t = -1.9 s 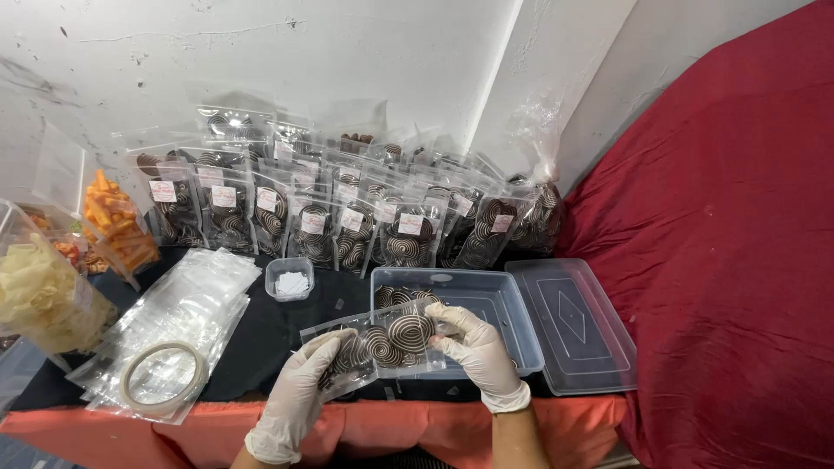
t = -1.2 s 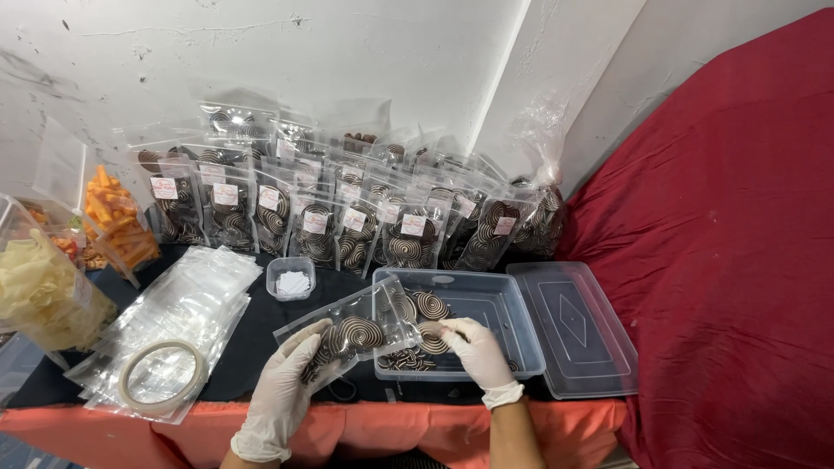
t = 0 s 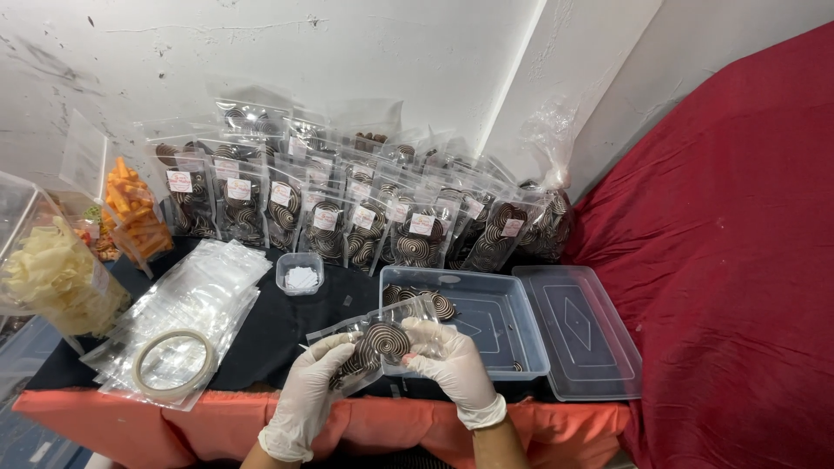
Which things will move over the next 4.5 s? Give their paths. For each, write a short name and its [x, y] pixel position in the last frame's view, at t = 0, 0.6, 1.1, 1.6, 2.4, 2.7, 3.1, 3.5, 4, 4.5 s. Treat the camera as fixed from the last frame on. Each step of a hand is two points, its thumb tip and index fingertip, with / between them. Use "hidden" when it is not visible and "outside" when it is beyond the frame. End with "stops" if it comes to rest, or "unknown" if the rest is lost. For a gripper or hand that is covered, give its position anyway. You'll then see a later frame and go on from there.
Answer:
clear zip pouch of spiral cookies: [374, 345] [374, 344] [390, 356] [386, 381] [393, 386] [389, 385] [388, 392] [386, 394] [380, 395] [374, 408]
left hand: [352, 345]/[359, 339] [351, 343]/[364, 335] [368, 363]/[378, 350] [384, 388]/[392, 373] [390, 394]/[389, 386] [388, 396]/[392, 383] [390, 395]/[400, 385] [390, 396]/[399, 384] [392, 391]/[399, 370] [391, 380]/[393, 387]
right hand: [401, 362]/[404, 323] [409, 360]/[404, 325] [416, 352]/[418, 334] [417, 373]/[418, 373] [420, 374]/[421, 376] [418, 379]/[414, 372] [413, 382]/[406, 371] [410, 405]/[415, 392] [401, 372]/[405, 368] [394, 374]/[394, 370]

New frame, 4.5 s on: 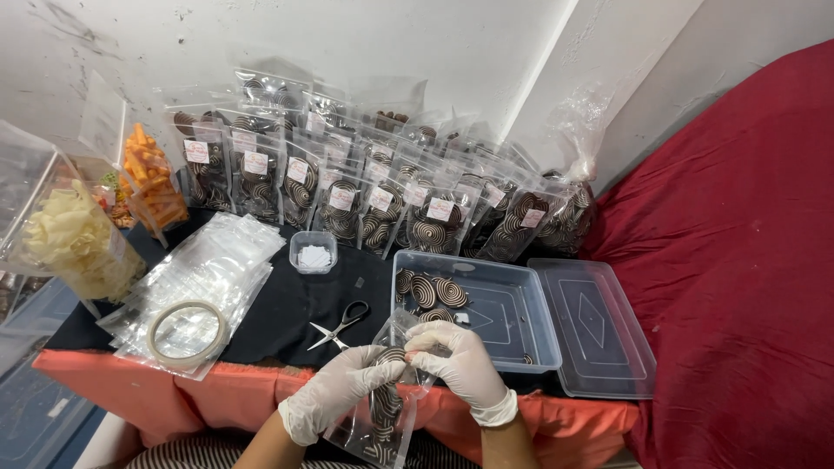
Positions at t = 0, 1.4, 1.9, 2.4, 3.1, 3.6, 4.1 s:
clear zip pouch of spiral cookies: [386, 391] [413, 354] [406, 356] [401, 320] [394, 315] [393, 326] [398, 328]
left hand: [404, 364]/[405, 372] [398, 361]/[417, 356] [388, 350]/[407, 354] [361, 309]/[384, 298] [373, 324]/[366, 305] [373, 336]/[378, 309] [385, 345]/[395, 311]
right hand: [407, 358]/[408, 355] [437, 340]/[435, 329] [437, 352]/[426, 330] [440, 314]/[425, 299] [424, 324]/[425, 296] [428, 339]/[426, 338] [438, 331]/[426, 312]

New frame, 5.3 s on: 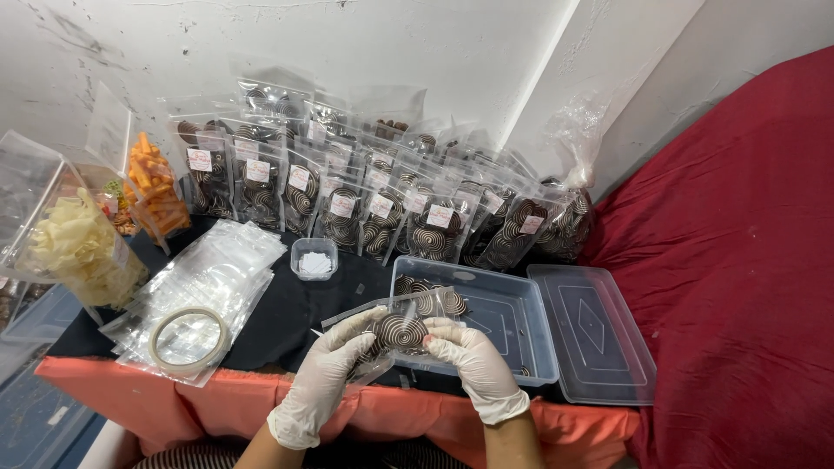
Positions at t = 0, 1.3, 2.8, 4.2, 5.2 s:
clear zip pouch of spiral cookies: [388, 335] [401, 329] [391, 336] [407, 284] [392, 288]
left hand: [373, 337]/[384, 312] [389, 338]/[397, 318] [380, 339]/[383, 322] [393, 277]/[406, 249] [373, 314]/[373, 281]
right hand: [426, 342]/[423, 336] [429, 329]/[439, 308] [421, 366]/[398, 353] [452, 309]/[436, 270] [435, 295]/[426, 287]

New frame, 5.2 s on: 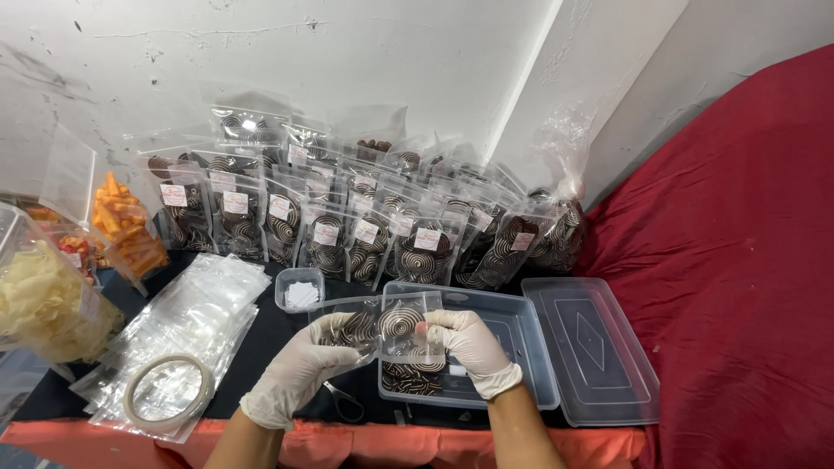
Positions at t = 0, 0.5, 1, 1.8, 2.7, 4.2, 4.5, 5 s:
clear zip pouch of spiral cookies: [378, 327] [380, 331] [368, 333] [356, 336] [345, 342] [362, 372] [365, 354] [328, 329]
left hand: [358, 358]/[357, 321] [352, 354]/[357, 322] [347, 345]/[355, 345] [338, 351]/[341, 347] [322, 351]/[333, 353] [360, 382]/[368, 356] [356, 360]/[364, 337] [314, 344]/[322, 317]
right hand: [423, 331]/[414, 322] [423, 345]/[420, 344] [407, 340]/[402, 341] [391, 345]/[389, 312] [378, 350]/[380, 326] [419, 348]/[386, 352] [407, 338]/[377, 338] [433, 319]/[423, 311]

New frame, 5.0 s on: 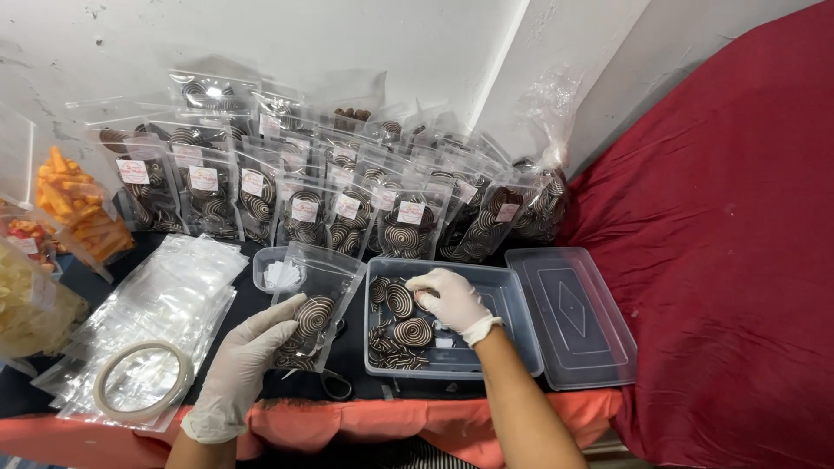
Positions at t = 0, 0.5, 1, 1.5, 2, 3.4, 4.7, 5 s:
clear zip pouch of spiral cookies: [310, 310] [310, 312] [322, 318] [335, 328] [330, 340] [324, 344] [338, 354] [341, 352]
brown and white spiral cookie: hidden [427, 302] [424, 300] [397, 268] [373, 291] [333, 318] [338, 337] [345, 334]
left hand: [296, 326]/[303, 298] [294, 329]/[300, 300] [309, 335]/[317, 307] [314, 343]/[326, 314] [315, 349]/[328, 323] [307, 342]/[330, 321] [331, 355]/[346, 340] [335, 346]/[337, 338]
right hand: [419, 295]/[408, 287] [430, 321]/[422, 293] [424, 313]/[417, 290] [416, 279]/[403, 244] [395, 291]/[379, 271] [363, 323]/[352, 299] [399, 324]/[355, 340] [399, 323]/[379, 345]

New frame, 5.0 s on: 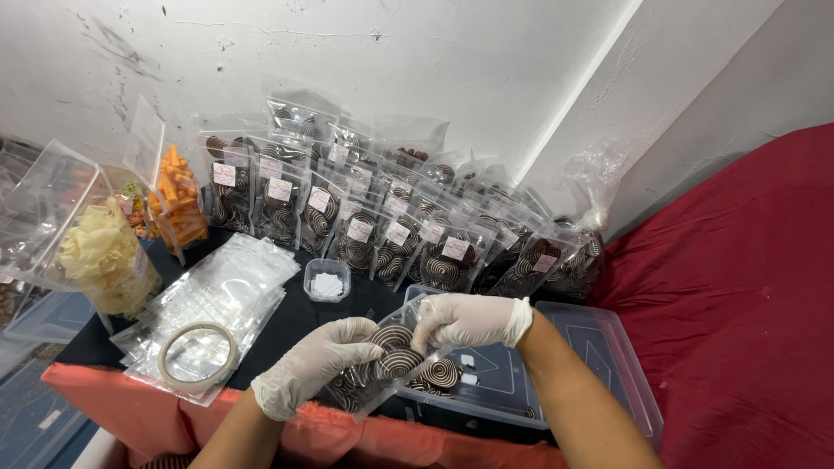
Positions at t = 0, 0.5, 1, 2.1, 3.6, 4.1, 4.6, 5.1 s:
clear zip pouch of spiral cookies: [387, 358] [390, 355] [390, 350] [350, 343] [365, 349] [360, 350] [377, 361] [375, 365]
brown and white spiral cookie: [392, 343] [392, 341] [389, 337] [337, 336] [356, 344] [346, 346] [365, 355] [361, 357]
brown and white spiral cookie: hidden hidden hidden [417, 313] hidden [455, 297] [440, 315] [438, 321]
brown and white spiral cookie: hidden hidden hidden [437, 326] hidden [459, 344] stops
left hand: [383, 351]/[384, 345] [382, 355]/[399, 350] [375, 352]/[397, 341] [340, 350]/[353, 324] [365, 357]/[375, 329] [355, 360]/[364, 333] [373, 369]/[385, 342] [370, 370]/[384, 343]
right hand: [442, 342]/[423, 358] [419, 326]/[403, 319] [440, 323]/[412, 320] [437, 311]/[424, 300] [411, 341]/[426, 321] [452, 311]/[455, 285] [457, 323]/[437, 303] [455, 321]/[445, 300]

